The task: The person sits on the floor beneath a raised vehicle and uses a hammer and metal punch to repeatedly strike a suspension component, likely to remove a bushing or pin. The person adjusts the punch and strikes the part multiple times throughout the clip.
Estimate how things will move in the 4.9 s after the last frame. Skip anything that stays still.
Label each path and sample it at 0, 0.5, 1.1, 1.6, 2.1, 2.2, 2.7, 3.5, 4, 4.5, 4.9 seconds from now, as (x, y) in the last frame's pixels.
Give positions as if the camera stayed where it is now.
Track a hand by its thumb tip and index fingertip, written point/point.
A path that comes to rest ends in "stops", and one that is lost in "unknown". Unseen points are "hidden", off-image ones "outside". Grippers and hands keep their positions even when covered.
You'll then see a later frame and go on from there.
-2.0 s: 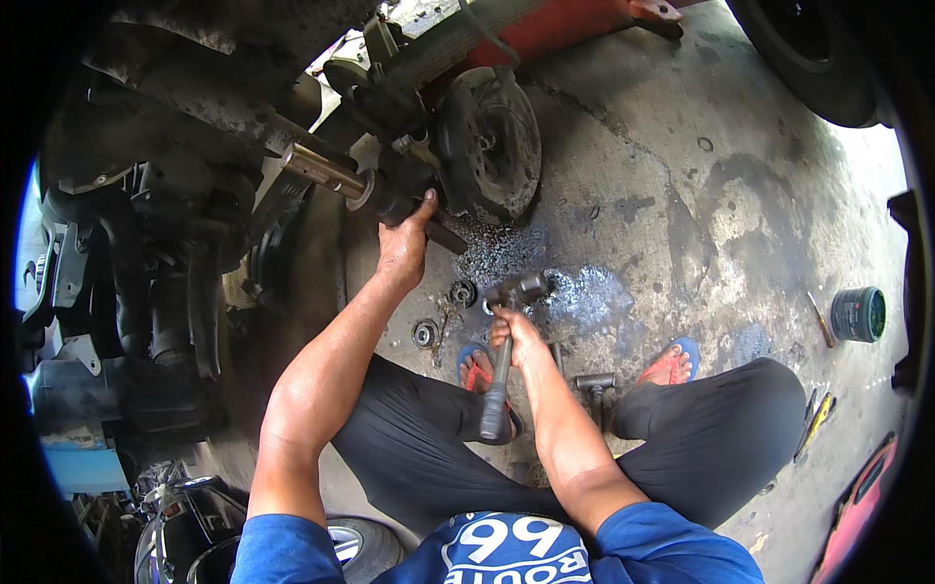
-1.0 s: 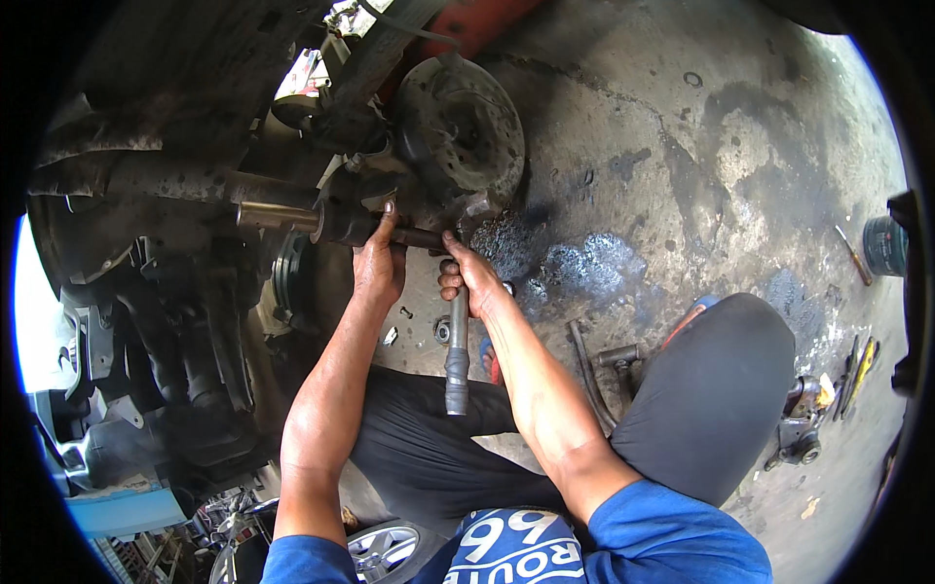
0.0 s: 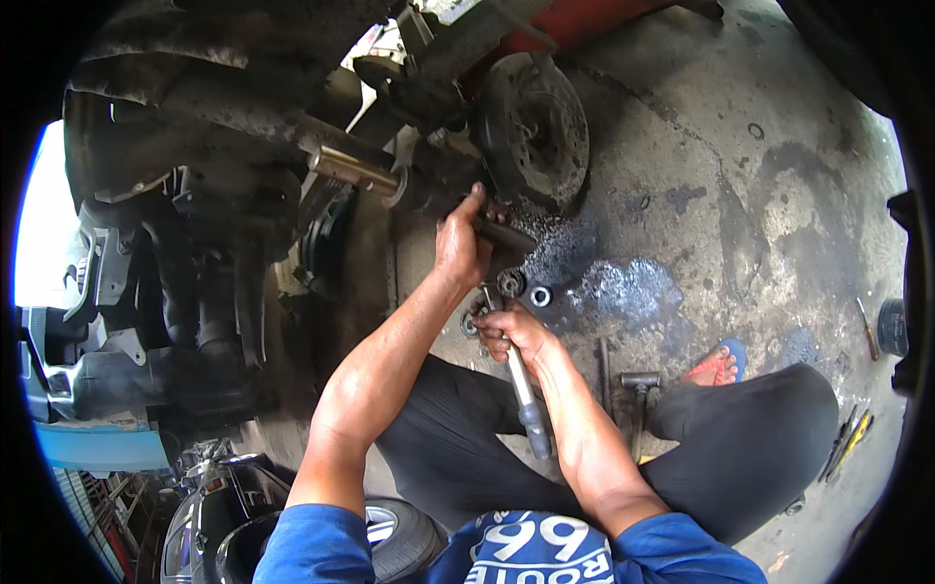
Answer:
small sledgehammer with metal handle: (514, 358) (523, 331) (546, 342) (572, 356) (549, 333) (566, 345) (542, 335) (571, 350) (633, 363) (638, 352) (623, 332)
dark steel punch rod: (494, 231) (472, 227) (478, 230) (483, 228) (482, 229) (481, 229) (490, 226) (490, 231) (478, 235) (485, 227) (478, 245)
left hand: (474, 189)/(480, 191) (470, 192)/(462, 192) (469, 185)/(466, 188) (476, 188)/(467, 192) (478, 188)/(468, 190) (480, 189)/(471, 192) (480, 183)/(478, 189) (488, 187)/(482, 184) (435, 204)/(452, 203) (439, 188)/(459, 188) (425, 191)/(452, 198)
right hand: (476, 322)/(482, 321) (509, 303)/(514, 306) (551, 311)/(547, 313) (567, 329)/(563, 332) (535, 310)/(538, 314) (557, 320)/(556, 324) (522, 313)/(527, 318) (557, 314)/(557, 318) (618, 360)/(620, 364) (643, 390)/(658, 369) (635, 345)/(646, 330)

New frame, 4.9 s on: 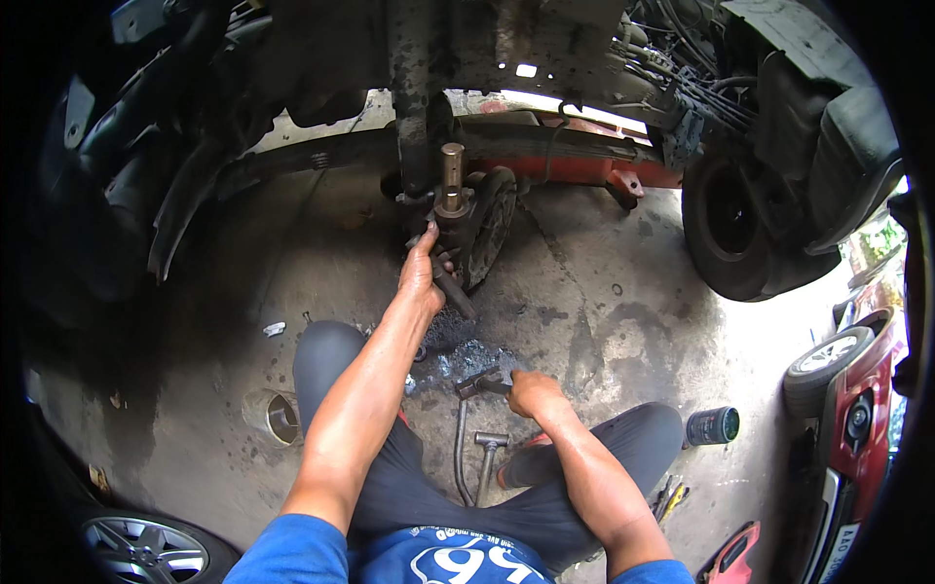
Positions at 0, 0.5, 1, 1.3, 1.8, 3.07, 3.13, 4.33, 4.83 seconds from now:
dark steel punch rod: (444, 280) (499, 358) (505, 363) (507, 362) (524, 365) (524, 369) (525, 368) (513, 362) (513, 353)
left hand: (433, 220)/(442, 238) (517, 369)/(500, 360) (520, 375)/(513, 360) (523, 376)/(515, 359) (536, 375)/(525, 356) (537, 378)/(525, 361) (537, 378)/(525, 361) (531, 373)/(520, 356) (534, 357)/(516, 351)
right hand: (515, 398)/(520, 391) (487, 378)/(489, 369) (481, 379)/(484, 370) (480, 380)/(484, 369) (502, 391)/(503, 367) (502, 390)/(507, 385) (502, 391)/(507, 385) (490, 382)/(496, 381) (489, 374)/(494, 374)

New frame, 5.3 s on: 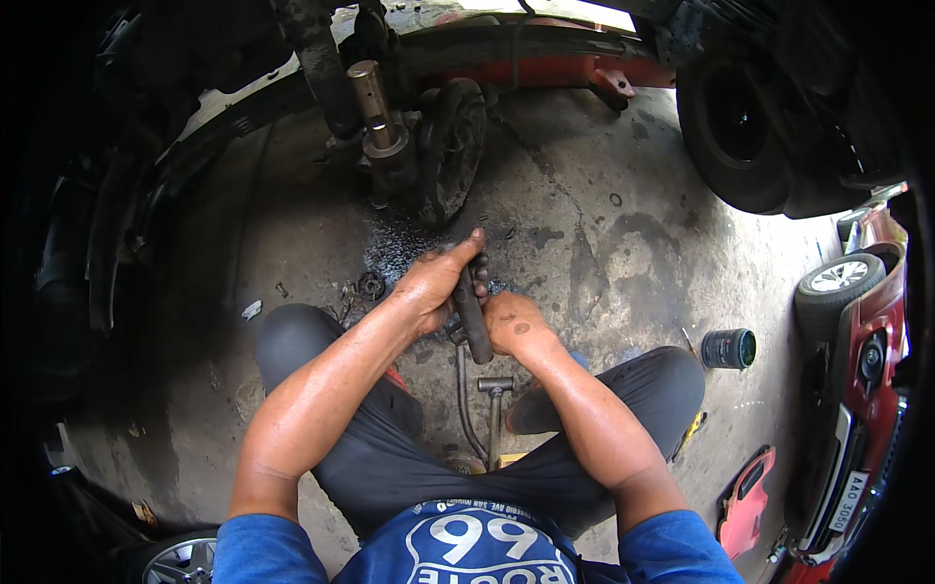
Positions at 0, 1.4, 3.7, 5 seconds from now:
small sledgehammer with metal handle: (475, 324) (477, 328) outside (645, 65)
dark steel punch rod: (469, 308) (473, 271) (510, 344) hidden
left hand: (481, 234)/(481, 258) (500, 263)/(476, 264) (529, 344)/(508, 325) (376, 167)/(417, 167)

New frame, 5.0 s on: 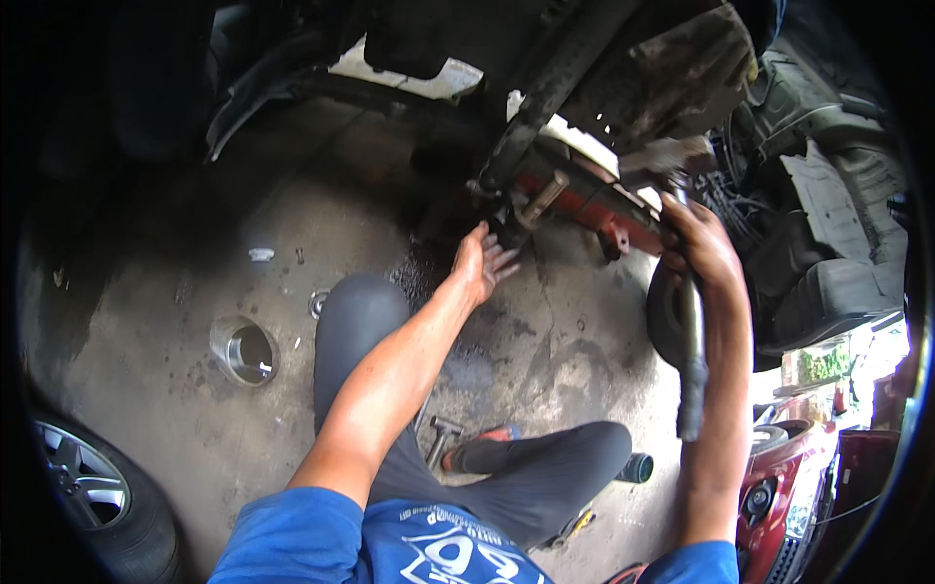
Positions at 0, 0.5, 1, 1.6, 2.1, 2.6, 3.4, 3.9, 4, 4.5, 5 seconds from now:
small sledgehammer with metal handle: (687, 263) (726, 157) (827, 182) (728, 222) (617, 254) (680, 225) (811, 158) (817, 210) (841, 194) (655, 253) (599, 246)
shiny steel kingpin: (545, 197) (545, 197) (545, 197) (545, 197) (545, 197) (545, 197) (545, 197) (527, 215) (527, 216) (495, 218) (508, 230)
left hand: (486, 220)/(495, 235) (483, 223)/(497, 240) (468, 233)/(483, 246) (468, 242)/(478, 252) (464, 247)/(466, 259) (474, 242)/(490, 251) (469, 261)/(467, 270) (465, 271)/(455, 278) (471, 274)/(460, 279) (470, 267)/(467, 265) (481, 274)/(471, 258)
right hand: (677, 198)/(673, 219) (684, 127)/(695, 119) (811, 97)/(806, 111) (707, 178)/(716, 174) (613, 256)/(620, 236) unknown

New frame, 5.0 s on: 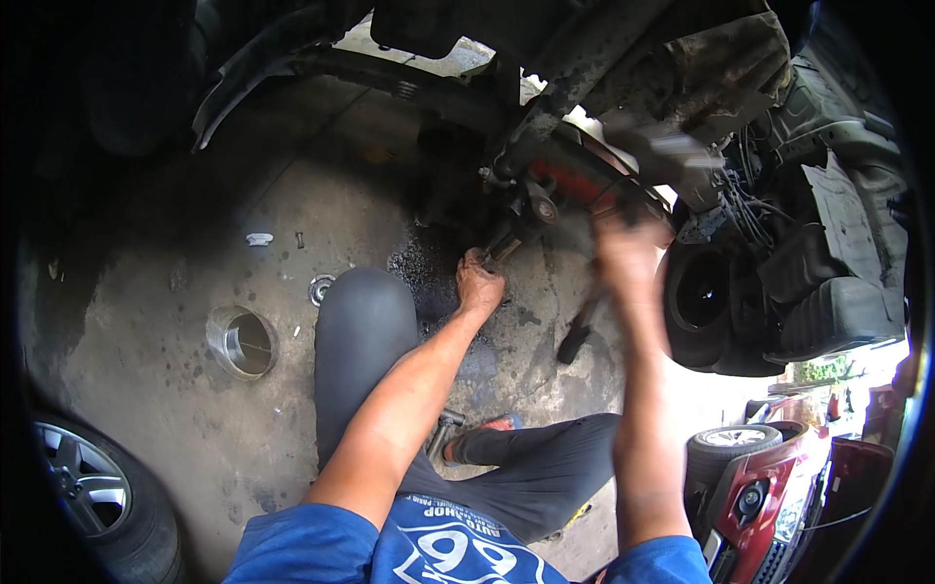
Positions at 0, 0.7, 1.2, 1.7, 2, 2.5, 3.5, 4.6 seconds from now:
small sledgehammer with metal handle: (621, 248) (587, 273) (574, 272) (505, 403) (452, 417) (442, 404) stops
shiny steel kingpin: (524, 225) (510, 233) (508, 244) (512, 238) (507, 242) (503, 240) (488, 237) (512, 247)
left hand: (489, 264)/(480, 246) (479, 256)/(471, 246) (473, 266)/(466, 256) (492, 259)/(480, 232) (475, 263)/(473, 248) (480, 262)/(471, 244) (470, 267)/(465, 268) (415, 343)/(401, 333)
right hand: (615, 206)/(624, 213) (563, 254)/(571, 251) (559, 256)/(566, 257) (506, 379)/(506, 380) (446, 403)/(441, 406) (438, 394)/(437, 394) (430, 393)/(429, 399) (439, 397)/(435, 399)

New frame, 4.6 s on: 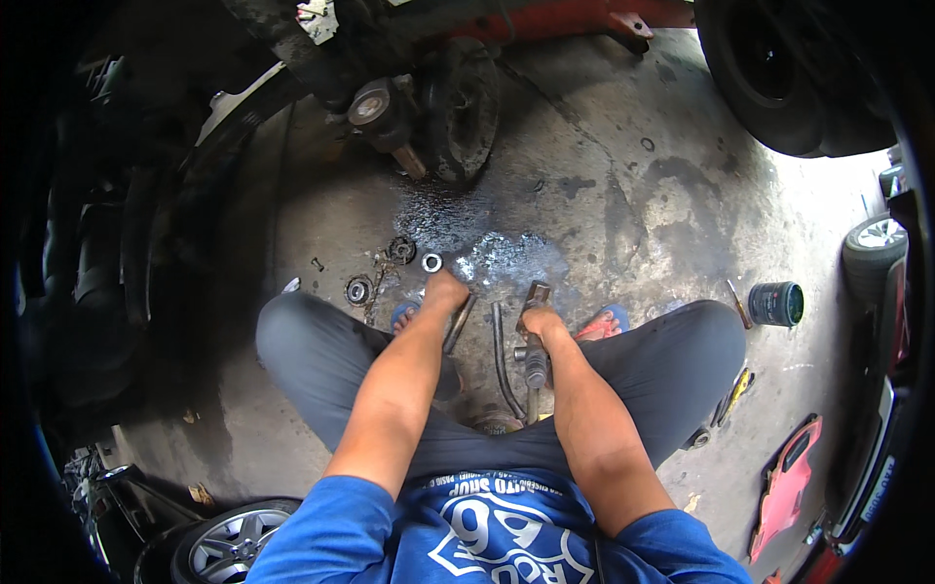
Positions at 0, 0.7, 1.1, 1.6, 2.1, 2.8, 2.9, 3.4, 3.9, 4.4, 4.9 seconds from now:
small sledgehammer with metal handle: (536, 327) (541, 331) (529, 316) (530, 305) (514, 299) (529, 300) (528, 297) (522, 297) (521, 297) (531, 297) (533, 311)
dark steel punch rod: (459, 321) (466, 274) (248, 23) (330, 47) (321, 44) (306, 40) (309, 37) (312, 79) (320, 83) (301, 48) (298, 45)
left hand: (461, 285)/(447, 282) (482, 260)/(474, 267) outside/(326, 15) (332, 54)/(346, 20) (320, 32)/(321, 23) (365, 18)/(361, 42) (365, 19)/(360, 45) (334, 85)/(302, 58) (337, 71)/(319, 47) (346, 27)/(347, 46) (342, 14)/(345, 45)
right hand: (523, 322)/(525, 324) (521, 319)/(521, 322) (510, 307)/(512, 312) (508, 311)/(508, 308) (501, 328)/(505, 328) (518, 318)/(529, 315) (519, 315)/(530, 312) (512, 320)/(515, 311) (508, 313)/(520, 309) (522, 283)/(534, 288) (520, 290)/(518, 293)

